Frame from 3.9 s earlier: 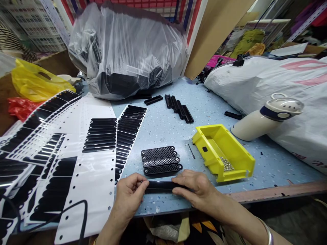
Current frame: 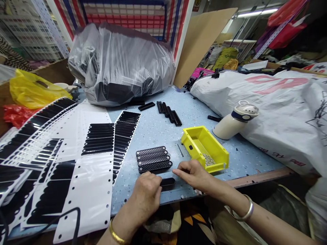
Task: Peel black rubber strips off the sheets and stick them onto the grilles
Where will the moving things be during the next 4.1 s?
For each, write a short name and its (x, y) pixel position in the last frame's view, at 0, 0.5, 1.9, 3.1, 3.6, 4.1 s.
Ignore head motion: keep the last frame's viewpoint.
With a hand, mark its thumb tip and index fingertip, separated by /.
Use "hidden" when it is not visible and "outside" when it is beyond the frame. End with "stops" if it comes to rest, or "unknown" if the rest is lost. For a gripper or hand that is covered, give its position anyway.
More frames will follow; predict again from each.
black rubber strip: (165, 181) (162, 181) (147, 184) (154, 188) (158, 188) (160, 185)
black oblong grille: (165, 186) (162, 186) (145, 189) (155, 194) (159, 194) (160, 190)
left hand: (157, 186)/(163, 187) (156, 185)/(158, 187) (164, 200)/(171, 180) (146, 193)/(143, 193) (145, 195)/(142, 196) (147, 189)/(146, 186)
right hand: (170, 172)/(180, 181) (165, 181)/(170, 183) (172, 182)/(169, 183) (157, 183)/(168, 185) (177, 179)/(174, 180) (174, 174)/(176, 188)

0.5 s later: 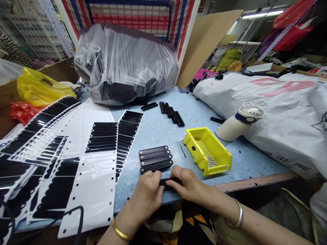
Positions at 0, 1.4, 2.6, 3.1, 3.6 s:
black rubber strip: (164, 181) (149, 183) (156, 187) (160, 188) (162, 184)
black oblong grille: (165, 185) (147, 188) (157, 193) (161, 193) (162, 190)
left hand: (159, 185)/(161, 187) (166, 199)/(174, 180) (148, 192)/(146, 192) (148, 194)/(144, 195) (149, 188)/(148, 185)
right hand: (167, 181)/(172, 183) (174, 182)/(171, 183) (159, 182)/(170, 185) (180, 179)/(177, 180) (176, 174)/(179, 188)

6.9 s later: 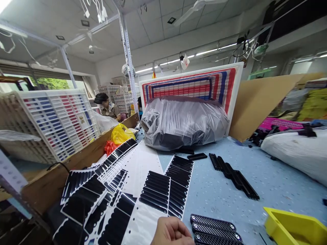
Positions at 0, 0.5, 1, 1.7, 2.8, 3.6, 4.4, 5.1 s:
black rubber strip: hidden hidden outside (226, 244) outside outside outside outside

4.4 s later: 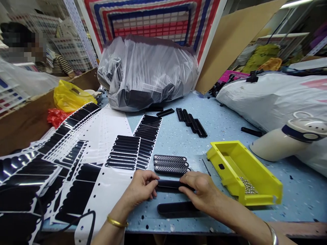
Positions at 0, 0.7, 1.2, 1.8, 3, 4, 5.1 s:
black rubber strip: (170, 184) (172, 184) (173, 185) (173, 185) (178, 186) (184, 189) (176, 186)
black oblong grille: (170, 189) (172, 190) (172, 190) (172, 190) (178, 192) (183, 194) (175, 191)
white backing sheet with black strips: (115, 182) (115, 182) (115, 182) (115, 182) (115, 182) (115, 182) (124, 179)
left hand: (159, 183)/(160, 182) (162, 179)/(158, 185) (162, 180)/(158, 185) (164, 180)/(158, 185) (163, 181)/(159, 185) (178, 182)/(166, 180) (105, 184)/(107, 180)
right hand: (182, 186)/(179, 188) (180, 190)/(177, 186) (183, 189)/(176, 189) (184, 192)/(177, 188) (196, 182)/(192, 182) (189, 180)/(195, 191) (117, 216)/(116, 214)

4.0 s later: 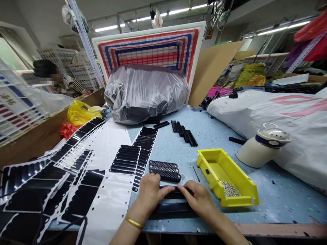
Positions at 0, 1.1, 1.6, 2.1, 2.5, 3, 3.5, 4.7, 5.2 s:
black rubber strip: (173, 191) (165, 187) (165, 187) (165, 187) (165, 187) (165, 187) (165, 187) (165, 187) (167, 189)
black oblong grille: (173, 196) (164, 192) (164, 192) (164, 192) (164, 192) (164, 192) (164, 192) (164, 192) (167, 194)
black rubber strip: hidden hidden hidden (116, 199) (115, 176) (114, 176) (155, 160) (167, 183) (178, 175)
white backing sheet with black strips: (117, 187) (123, 184) (122, 202) (112, 213) (111, 219) (113, 221) (114, 189) (113, 184) (113, 184)
left hand: (170, 186)/(159, 185) (105, 188)/(107, 186) (106, 188)/(103, 188) (102, 198)/(107, 195) (113, 198)/(115, 202) (118, 197)/(118, 195) (106, 169)/(106, 165) (151, 179)/(158, 177) (153, 192)/(158, 185)
right hand: (179, 184)/(185, 195) (114, 220)/(113, 217) unknown

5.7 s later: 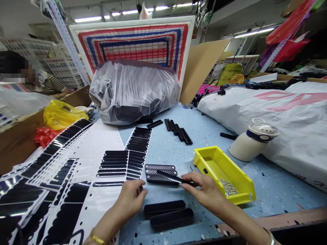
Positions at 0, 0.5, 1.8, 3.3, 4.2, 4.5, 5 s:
black rubber strip: (174, 178) (169, 186) (161, 187) stops
black oblong grille: (162, 179) (160, 190) (160, 192) stops
left hand: (146, 192)/(150, 189) (147, 194)/(148, 184) (148, 192)/(151, 188) (150, 184)/(149, 187) stops
right hand: (183, 185)/(181, 184) (178, 188)/(176, 188) (173, 186)/(170, 187) (173, 189)/(170, 191) stops

